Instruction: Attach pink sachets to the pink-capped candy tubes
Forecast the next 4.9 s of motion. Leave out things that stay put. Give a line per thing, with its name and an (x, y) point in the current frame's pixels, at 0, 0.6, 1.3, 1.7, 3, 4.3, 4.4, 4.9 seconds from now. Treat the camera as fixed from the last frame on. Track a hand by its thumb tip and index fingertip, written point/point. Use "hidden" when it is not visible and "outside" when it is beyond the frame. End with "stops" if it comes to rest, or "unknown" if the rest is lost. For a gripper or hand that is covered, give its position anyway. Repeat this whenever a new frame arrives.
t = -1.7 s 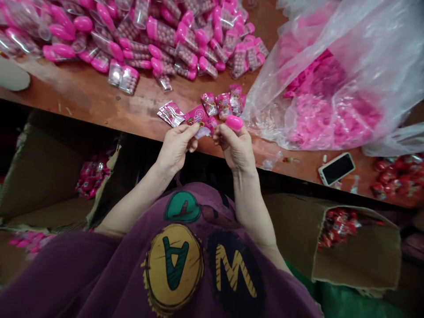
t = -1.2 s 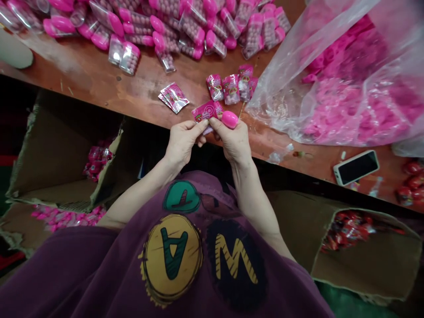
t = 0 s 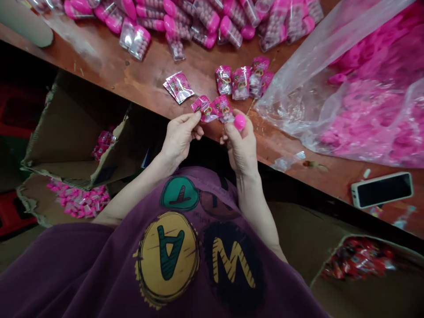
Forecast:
pink printed sachet: (205, 109) (204, 118) (198, 120) (197, 122) (197, 117) (207, 125) (206, 125) (201, 121)
pink-capped candy tube: (239, 124) (227, 122) (222, 128) (213, 133) (209, 139) (213, 142) (212, 142) (211, 139)
left hand: (206, 109)/(202, 122) (204, 114)/(198, 128) (199, 122)/(195, 131) (200, 126)/(195, 135) (203, 127)/(200, 129) (217, 135)/(210, 145) (216, 135)/(209, 145) (216, 127)/(206, 141)
right hand: (230, 120)/(229, 111) (216, 119)/(219, 115) (205, 130)/(215, 117) (207, 131)/(208, 117) (201, 145)/(214, 127) (206, 149)/(216, 123) (208, 148)/(214, 125) (213, 142)/(218, 126)

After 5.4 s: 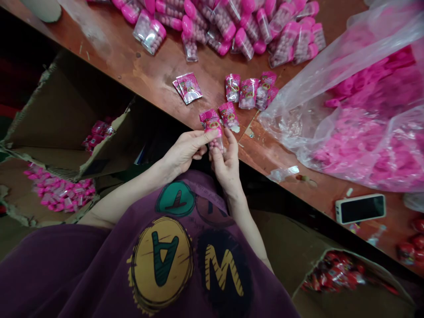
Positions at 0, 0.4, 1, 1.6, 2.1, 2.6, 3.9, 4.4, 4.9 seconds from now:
pink printed sachet: (211, 121) (213, 132) (208, 133) (231, 98) (235, 89) stops
pink-capped candy tube: (215, 139) (215, 141) (210, 140) (231, 104) (235, 92) stops
pink printed sachet: hidden hidden hidden hidden hidden hidden (183, 80) (185, 88) (185, 87)
left hand: (223, 130)/(215, 143) (224, 136)/(215, 149) (220, 138)/(212, 151) (203, 120)/(209, 134) (180, 90)/(183, 92) (185, 86)/(189, 86) (186, 86)/(182, 96) (176, 86)/(179, 92) (191, 97)/(196, 103)
right hand: (213, 147)/(223, 128) (214, 147)/(222, 130) (213, 147)/(215, 131) (228, 109)/(239, 91) (186, 84)/(195, 79) (192, 85)/(199, 86) (193, 78)/(194, 77) (199, 74)/(202, 86) (204, 67)/(203, 78)

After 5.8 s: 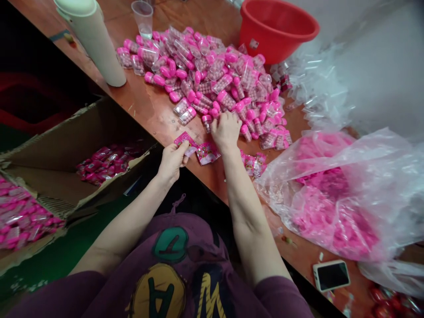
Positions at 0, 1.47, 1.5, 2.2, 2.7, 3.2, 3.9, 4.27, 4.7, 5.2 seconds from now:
pink printed sachet: (185, 143) (214, 177) (214, 177) (219, 183) (214, 182) (212, 180) (216, 185) (215, 183) (214, 192) (216, 190)
pink-capped candy tube: (216, 112) (231, 199) (231, 199) (224, 200) (221, 201) (219, 200) (218, 199) (218, 195) (215, 198) (217, 194)
left hand: (192, 138)/(188, 148) (219, 179)/(213, 185) (219, 179)/(214, 186) (227, 189)/(220, 196) (228, 200)/(221, 200) (229, 201)/(220, 201) (230, 203)/(222, 206) (228, 198)/(220, 204) (224, 204)/(215, 212) (226, 199)/(219, 208)
right hand: (216, 119)/(216, 119) (233, 207)/(229, 195) (231, 206)/(228, 195) (224, 207)/(234, 189) (216, 208)/(229, 189) (223, 213)/(223, 191) (222, 211)/(227, 190) (218, 209)/(227, 190) (222, 207)/(221, 191) (221, 203)/(221, 186)

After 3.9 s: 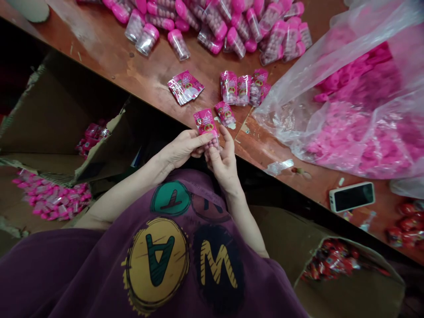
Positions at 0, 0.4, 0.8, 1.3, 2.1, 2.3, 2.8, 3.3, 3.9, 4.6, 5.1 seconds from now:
pink printed sachet: (205, 123) (204, 122) (205, 132) (207, 130) (239, 83) stops
pink-capped candy tube: (211, 139) (210, 135) (208, 139) (209, 134) (239, 87) stops
pink printed sachet: hidden hidden hidden hidden (190, 84) (189, 83) (188, 69) (190, 76) (179, 77) (151, 81) (211, 122)
pink-capped candy tube: (179, 45) (179, 45) (179, 45) (179, 45) (179, 45) (179, 45) (179, 45) (179, 45) (179, 45) (189, 57) (233, 122)
left hand: (218, 132)/(213, 142) (215, 128)/(210, 140) (212, 136)/(206, 150) (214, 129)/(209, 144) (185, 97)/(187, 92) (185, 97)/(187, 93) (183, 77)/(183, 73) (188, 79)/(182, 90) (183, 74)/(178, 89) (160, 77)/(158, 91) (221, 121)/(212, 130)
right hand: (211, 144)/(219, 124) (208, 145)/(218, 125) (210, 140)/(211, 127) (210, 139)/(211, 122) (197, 80)/(198, 83) (200, 79)/(198, 87) (198, 69)/(196, 83) (198, 74)/(200, 93) (190, 69)/(192, 86) (186, 70)/(189, 58) (218, 124)/(222, 118)

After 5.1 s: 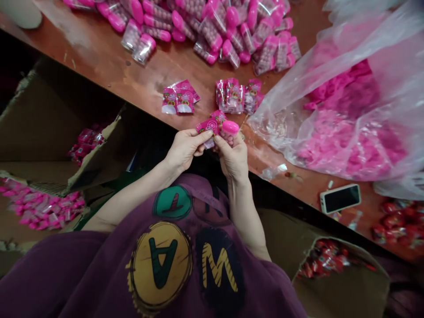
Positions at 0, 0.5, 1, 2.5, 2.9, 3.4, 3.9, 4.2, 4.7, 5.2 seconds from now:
pink printed sachet: (207, 132) (219, 143) (211, 136) (217, 135) (213, 135) (211, 136) (209, 135) (207, 139) (208, 139) (210, 137)
pink-capped candy tube: (229, 132) (241, 146) (225, 157) (224, 155) (220, 154) (219, 154) (217, 154) (215, 157) (215, 156) (214, 153)
left hand: (217, 130)/(209, 139) (230, 141)/(222, 153) (220, 131)/(213, 144) (232, 147)/(222, 157) (228, 146)/(222, 156) (222, 142)/(217, 154) (221, 144)/(214, 156) (221, 147)/(216, 155) (220, 148)/(214, 157) (220, 143)/(213, 158)
right hand: (214, 133)/(218, 127) (232, 145)/(230, 143) (231, 162)/(231, 147) (223, 161)/(230, 152) (221, 160)/(228, 154) (216, 161)/(226, 155) (215, 160)/(225, 154) (214, 161)/(223, 156) (213, 161)/(223, 154) (214, 165)/(221, 148)

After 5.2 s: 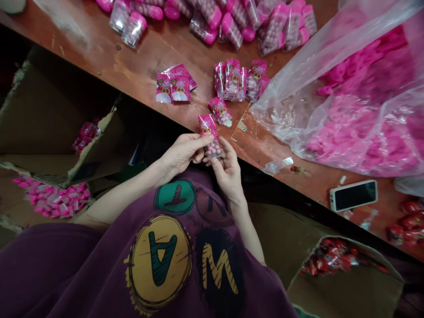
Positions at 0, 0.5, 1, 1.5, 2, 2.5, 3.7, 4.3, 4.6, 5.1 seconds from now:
pink printed sachet: (208, 127) (204, 127) (196, 128) (203, 129) (207, 134) (241, 99) stops
pink-capped candy tube: (212, 145) (209, 143) (205, 145) (208, 146) (210, 140) (243, 103) stops
pink printed sachet: (164, 88) (164, 88) (164, 88) (164, 88) (164, 88) (164, 88) (146, 101) (198, 124) (205, 133) (200, 135)
pink-capped candy tube: (134, 29) (134, 29) (134, 29) (134, 29) (134, 29) (134, 29) (141, 19) (221, 124) (225, 135) (229, 145)
left hand: (217, 133)/(209, 149) (215, 132)/(207, 143) (211, 131)/(204, 144) (212, 135)/(205, 150) (218, 139)/(213, 151) (169, 103)/(172, 98) (151, 101)/(152, 113) (204, 128)/(199, 137) (213, 135)/(202, 145) (202, 128)/(199, 140)
right hand: (210, 156)/(218, 138) (206, 154)/(211, 138) (203, 151)/(213, 140) (206, 151)/(214, 144) (209, 145)/(215, 131) (200, 97)/(200, 83) (141, 25)/(141, 17) (202, 122)/(213, 115) (210, 132)/(220, 126) (227, 133)/(226, 135)

